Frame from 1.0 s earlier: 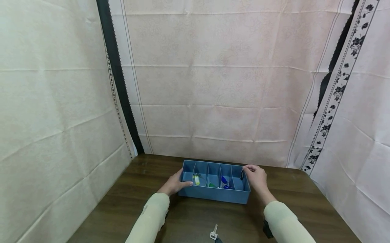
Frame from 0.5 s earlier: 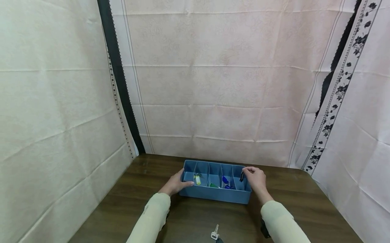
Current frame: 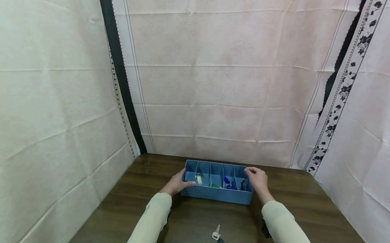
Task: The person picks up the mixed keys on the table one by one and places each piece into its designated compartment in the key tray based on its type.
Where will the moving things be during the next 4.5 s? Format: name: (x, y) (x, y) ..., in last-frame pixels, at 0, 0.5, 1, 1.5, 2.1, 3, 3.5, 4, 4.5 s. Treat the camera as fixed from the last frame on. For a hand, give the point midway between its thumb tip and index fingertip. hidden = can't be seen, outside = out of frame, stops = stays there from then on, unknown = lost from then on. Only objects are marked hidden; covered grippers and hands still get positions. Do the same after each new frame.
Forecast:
right hand: (245, 170) (247, 170) (243, 171) (236, 176) (229, 188) (223, 215) (220, 230) (218, 236) (218, 237)

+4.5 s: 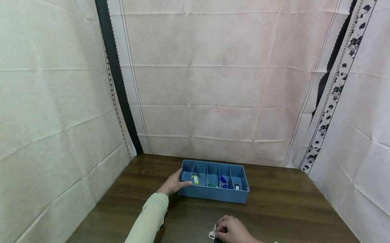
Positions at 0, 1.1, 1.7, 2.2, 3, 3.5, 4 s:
key with black tag: (213, 235) (218, 230) (219, 213) (226, 195) (237, 179) (241, 175) (241, 177)
right hand: (214, 236) (216, 224) (220, 208) (226, 190) (238, 173) (242, 169) (242, 171)

